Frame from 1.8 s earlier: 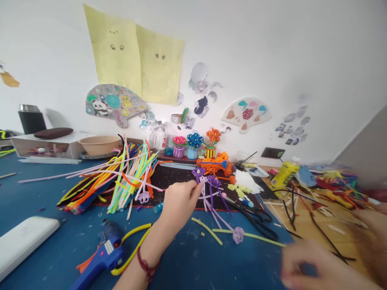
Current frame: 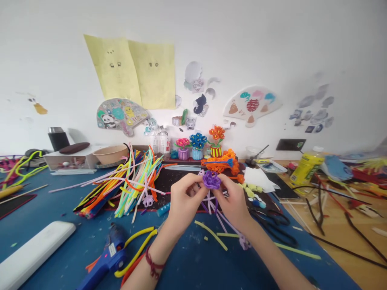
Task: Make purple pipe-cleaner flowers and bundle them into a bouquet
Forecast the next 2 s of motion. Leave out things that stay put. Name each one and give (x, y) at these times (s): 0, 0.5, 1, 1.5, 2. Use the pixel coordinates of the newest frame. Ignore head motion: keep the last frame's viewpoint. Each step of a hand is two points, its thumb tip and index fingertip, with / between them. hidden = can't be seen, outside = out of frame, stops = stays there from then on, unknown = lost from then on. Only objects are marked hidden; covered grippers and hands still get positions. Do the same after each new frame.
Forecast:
dark purple pipe-cleaner flower with pearl center: (211, 180) (212, 189) (210, 188) (207, 188) (208, 192)
left hand: (209, 185)/(209, 184) (210, 193)/(214, 193) (205, 191)/(207, 191) (200, 193)/(205, 190) (202, 195)/(206, 191)

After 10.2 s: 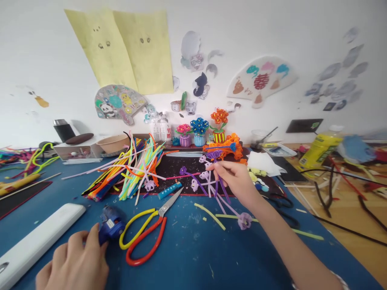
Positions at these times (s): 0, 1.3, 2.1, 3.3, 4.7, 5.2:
dark purple pipe-cleaner flower with pearl center: (215, 156) (214, 159) (215, 162) (208, 175) stops
right hand: (214, 164)/(208, 172) (208, 167)/(204, 172) (205, 172)/(204, 174) (206, 179)/(209, 192) stops

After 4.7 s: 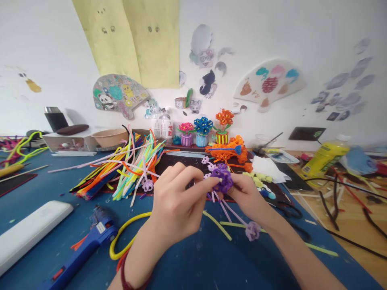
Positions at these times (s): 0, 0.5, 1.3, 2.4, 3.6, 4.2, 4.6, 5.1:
dark purple pipe-cleaner flower with pearl center: (221, 177) (221, 178) (219, 200) (220, 179) (223, 156) (217, 167) (219, 166) (255, 150)
left hand: (204, 186)/(221, 181) (204, 184)/(217, 176) (209, 190)/(217, 194) (180, 163)/(181, 167) (212, 173)/(215, 178) (212, 174)/(214, 175) (207, 172)/(208, 176) (200, 176)/(198, 182)
right hand: (219, 185)/(219, 198) (218, 184)/(219, 199) (215, 201)/(227, 218) (219, 184)/(217, 198) (217, 160)/(210, 160) (211, 169)/(208, 169) (211, 168)/(208, 169) (243, 148)/(237, 155)

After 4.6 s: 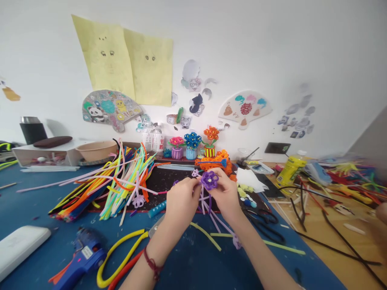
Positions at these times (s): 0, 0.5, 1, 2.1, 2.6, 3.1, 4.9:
dark purple pipe-cleaner flower with pearl center: (209, 180) (238, 165) (211, 180) (214, 174) (217, 167) (221, 162) (221, 153)
dark purple pipe-cleaner flower: hidden (210, 180) hidden (202, 166) (206, 160) (208, 154) (217, 157)
dark purple pipe-cleaner flower: (177, 183) (177, 183) (177, 183) (177, 183) hidden hidden (255, 183)
light purple pipe-cleaner flower: (190, 201) (190, 201) (190, 201) (190, 201) (190, 201) (190, 201) (198, 190)
left hand: (199, 186)/(200, 189) (193, 189)/(191, 195) (199, 200)/(192, 203) (197, 209)/(199, 215) (205, 202)/(207, 210) (217, 212)/(219, 217) (198, 203)/(200, 208)
right hand: (203, 182)/(201, 183) (229, 164)/(225, 169) (210, 188)/(212, 196) (209, 183)/(210, 184) (211, 176)/(209, 175) (210, 175)/(209, 176) (219, 168)/(218, 173)

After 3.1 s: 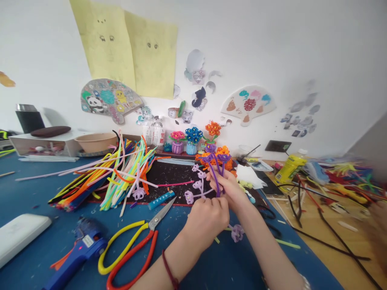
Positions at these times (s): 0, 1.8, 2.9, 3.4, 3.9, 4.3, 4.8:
dark purple pipe-cleaner flower with pearl center: (223, 158) (223, 148) (209, 159) (240, 151) (233, 155) (223, 161) (225, 155)
dark purple pipe-cleaner flower: (210, 149) (219, 152) (204, 162) (236, 155) (229, 160) (215, 162) (221, 160)
dark purple pipe-cleaner flower: hidden (257, 179) (242, 172) (254, 174) (246, 167) (234, 168) (243, 166)
light purple pipe-cleaner flower: (237, 233) (237, 233) (237, 233) (237, 233) (233, 229) (228, 219) (224, 223)
light purple pipe-cleaner flower: (189, 197) (198, 185) (197, 169) (227, 155) (221, 157) (205, 164) (214, 158)
left hand: (216, 206)/(218, 212) (197, 197)/(200, 202) (207, 185)/(214, 175) (212, 209)/(212, 212) (218, 200)/(216, 204) (219, 195)/(217, 195) (210, 188)/(210, 190)
right hand: (211, 170)/(210, 171) (220, 163)/(219, 168) (212, 181)/(217, 186) (223, 164)/(224, 165) (219, 167)/(218, 169) (211, 174)/(218, 185) (218, 168)/(215, 173)

